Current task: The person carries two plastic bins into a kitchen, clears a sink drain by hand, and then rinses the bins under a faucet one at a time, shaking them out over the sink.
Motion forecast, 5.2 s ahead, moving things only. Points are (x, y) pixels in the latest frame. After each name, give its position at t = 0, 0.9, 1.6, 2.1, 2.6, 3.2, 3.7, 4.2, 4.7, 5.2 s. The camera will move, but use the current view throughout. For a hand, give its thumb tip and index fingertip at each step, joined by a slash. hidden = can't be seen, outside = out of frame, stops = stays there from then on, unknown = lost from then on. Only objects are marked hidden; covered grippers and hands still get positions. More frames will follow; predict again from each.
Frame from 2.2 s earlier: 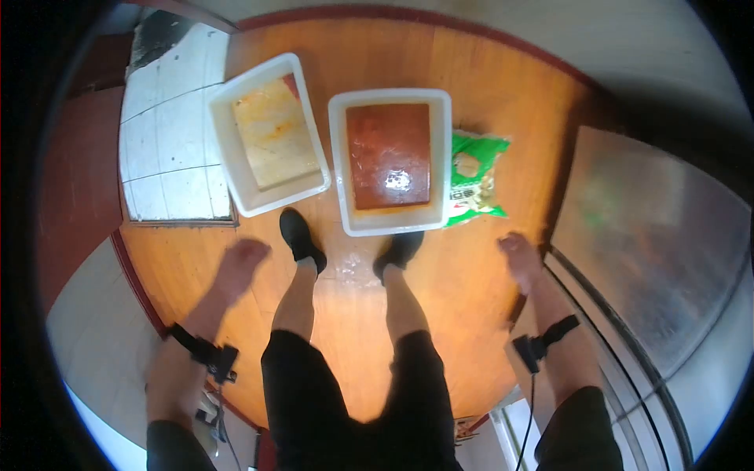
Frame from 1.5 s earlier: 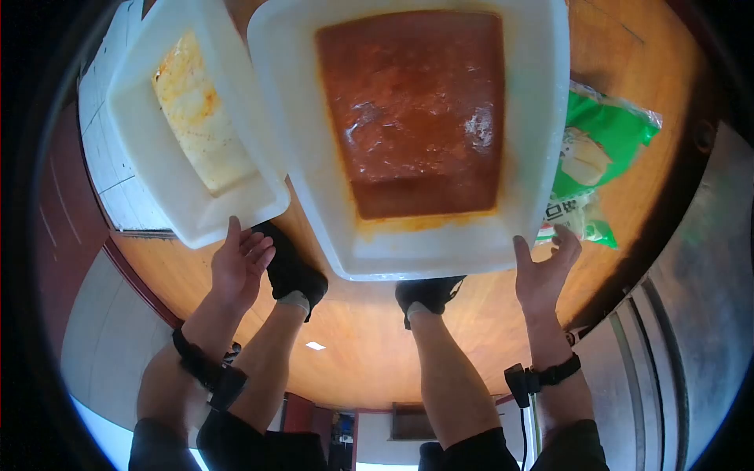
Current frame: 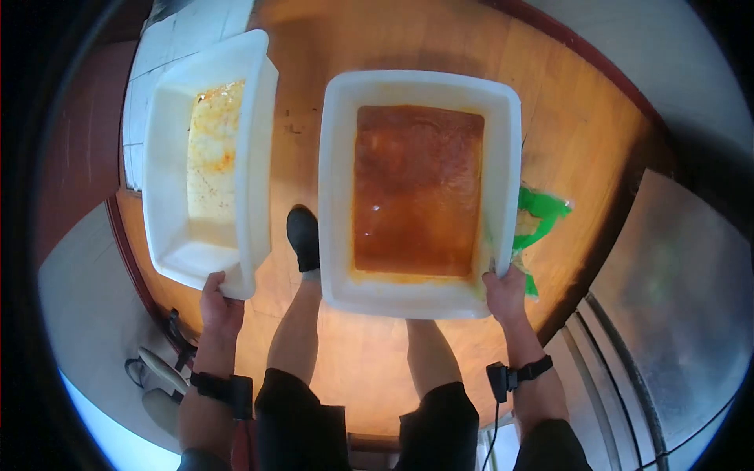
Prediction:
white plastic bin with light orange stains: (212, 165) (122, 115) hidden hidden hidden hidden hidden hidden hidden hidden
white plastic bin with red sauce: (419, 193) (338, 172) (233, 152) outside hidden hidden hidden hidden hidden hidden
green food bag: (534, 235) (508, 246) (232, 89) outside hidden hidden hidden hidden hidden hidden
left hand: (219, 274)/(227, 263) (92, 298)/(105, 269) unknown
right hand: (487, 273)/(487, 271) (443, 270)/(449, 255) (224, 111)/(253, 99) outside unknown

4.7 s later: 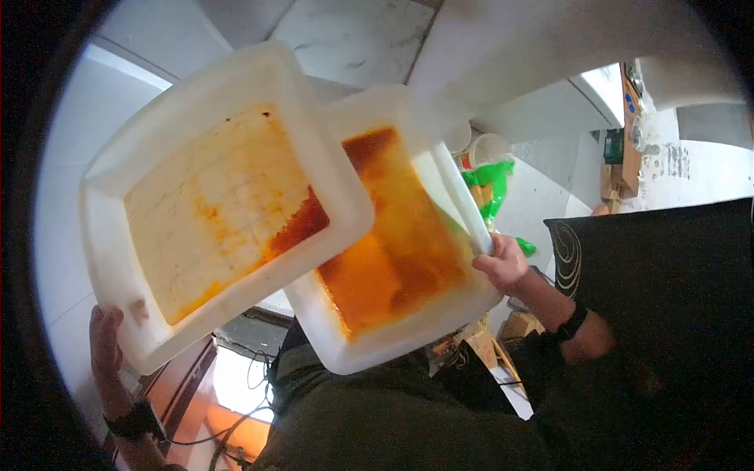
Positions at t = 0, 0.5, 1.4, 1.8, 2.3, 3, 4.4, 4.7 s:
white plastic bin with light orange stains: (223, 211) (271, 176) (580, 139) (614, 62) (604, 7) outside stops
white plastic bin with red sauce: (389, 238) (418, 196) (659, 211) (695, 183) (707, 131) (700, 70) hidden hidden
green food bag: (490, 194) (509, 201) (626, 279) (689, 240) (704, 172) (708, 103) hidden hidden
left hand: (116, 316)/(120, 304) (140, 197)/(143, 187) (593, 97)/(585, 97) (666, 94)/(659, 93) (663, 50)/(657, 50) (684, 38)/(676, 42) unknown
right hand: (471, 268)/(466, 255) (489, 256)/(487, 247) (651, 266)/(649, 258) (694, 232)/(691, 230) (710, 168)/(708, 165) (707, 96)/(704, 93) unknown

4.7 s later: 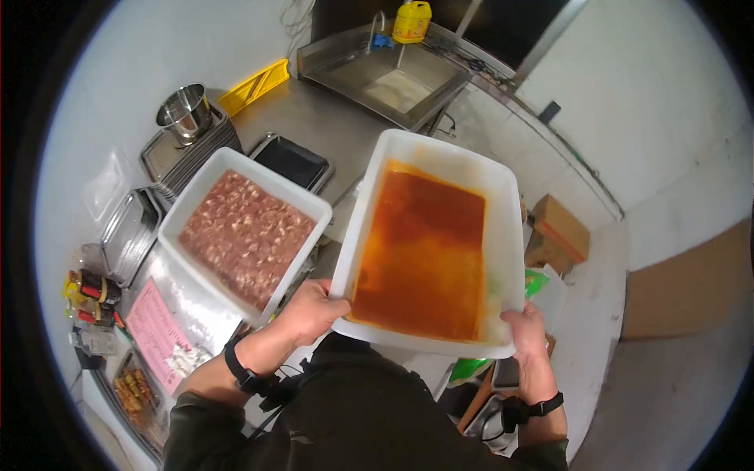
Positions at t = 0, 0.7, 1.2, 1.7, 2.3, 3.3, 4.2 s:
white plastic bin with red sauce: (426, 247) (415, 107) (377, 78) (343, 89) (374, 69) stops
green food bag: (524, 300) (481, 175) (472, 122) (495, 116) (422, 116) (382, 135) (401, 131)
left hand: (348, 305)/(351, 303) (408, 97)/(402, 98) (392, 85)/(384, 87) (354, 91)/(348, 98) (368, 105)/(359, 110) (400, 120)/(385, 129) (460, 106)/(450, 111)
right hand: (504, 314)/(499, 300) (485, 97)/(480, 101) (492, 82)/(492, 87) (508, 83)/(507, 85) (444, 68)/(445, 69) (429, 87)/(422, 73) (519, 57)/(515, 56)

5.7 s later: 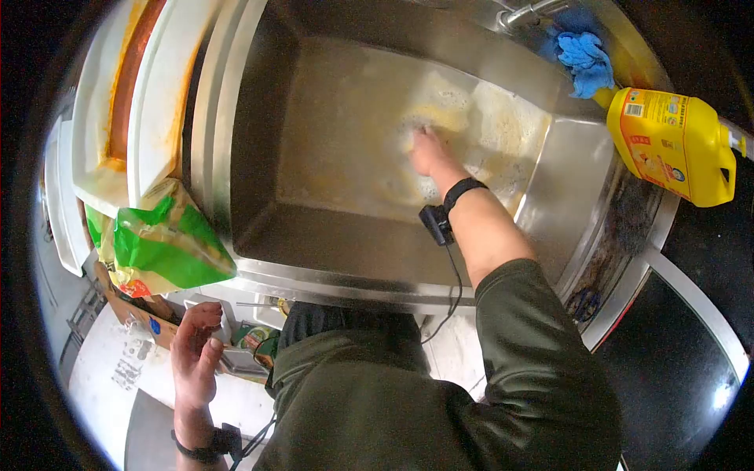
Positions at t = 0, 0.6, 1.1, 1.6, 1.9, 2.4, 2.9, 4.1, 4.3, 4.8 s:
left hand: (217, 341)/(214, 308) (202, 334)/(205, 320) (204, 326)/(208, 313) (211, 323)/(213, 309) (215, 321)/(216, 307) (214, 323)/(217, 310) (205, 332)/(207, 319) (205, 311)/(210, 301) (213, 307)/(218, 295) (221, 303)/(223, 288)
right hand: (413, 156)/(419, 132) (382, 154)/(408, 139) (384, 159)/(408, 137) (388, 149)/(414, 133) (391, 147)/(413, 133) (391, 153)/(412, 136) (338, 141)/(330, 124) (387, 150)/(410, 139) (391, 144)/(413, 138) (431, 139)/(440, 125)

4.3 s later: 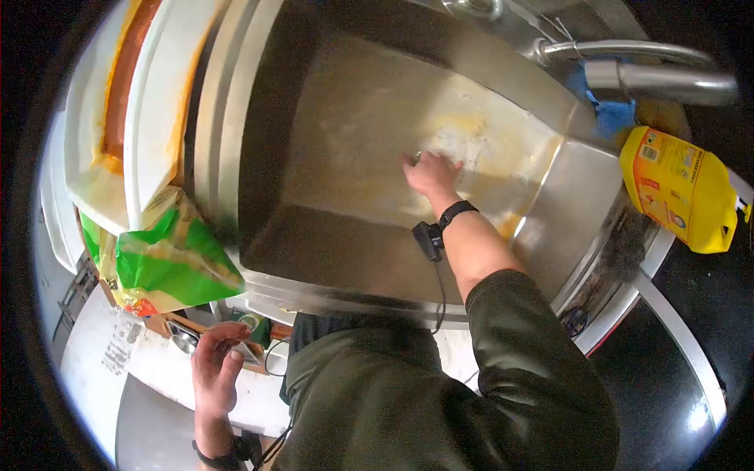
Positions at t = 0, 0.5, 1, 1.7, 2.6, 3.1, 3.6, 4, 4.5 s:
left hand: (240, 350)/(239, 332) (251, 352)/(247, 329) (266, 346)/(261, 327) (266, 365)/(260, 340) (273, 352)/(267, 326) (256, 360)/(252, 335) (236, 372)/(233, 350) (242, 374)/(240, 351) (250, 379)/(246, 356)
right hand: (408, 161)/(430, 154) (449, 159)/(459, 144) (524, 150)/(534, 143) (510, 189)/(515, 177) (492, 196)/(494, 194) (432, 174)/(438, 161) (427, 164)/(436, 157) (438, 165)/(444, 157) (440, 173)/(446, 162)

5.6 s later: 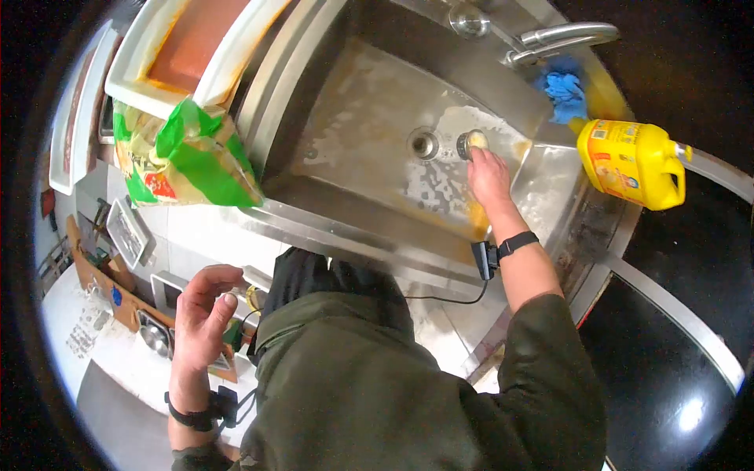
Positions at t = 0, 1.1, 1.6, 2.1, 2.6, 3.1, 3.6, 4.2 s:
metal drain strainer basket: (471, 145) (447, 301) (466, 263) (525, 261) (511, 209) (452, 333) (416, 390) (359, 340)
left hand: (235, 297)/(236, 276) outside/(262, 470) outside/(257, 464) (261, 454)/(254, 443) (220, 303)/(221, 279) (310, 232)/(325, 217) (349, 339)/(362, 333) (340, 344)/(344, 336)
right hand: (470, 164)/(473, 152) (441, 327)/(446, 321) (467, 294)/(470, 291) (522, 289)/(525, 288) (508, 237)/(508, 230) (487, 293)/(498, 289) (407, 396)/(412, 397) (356, 344)/(355, 343)

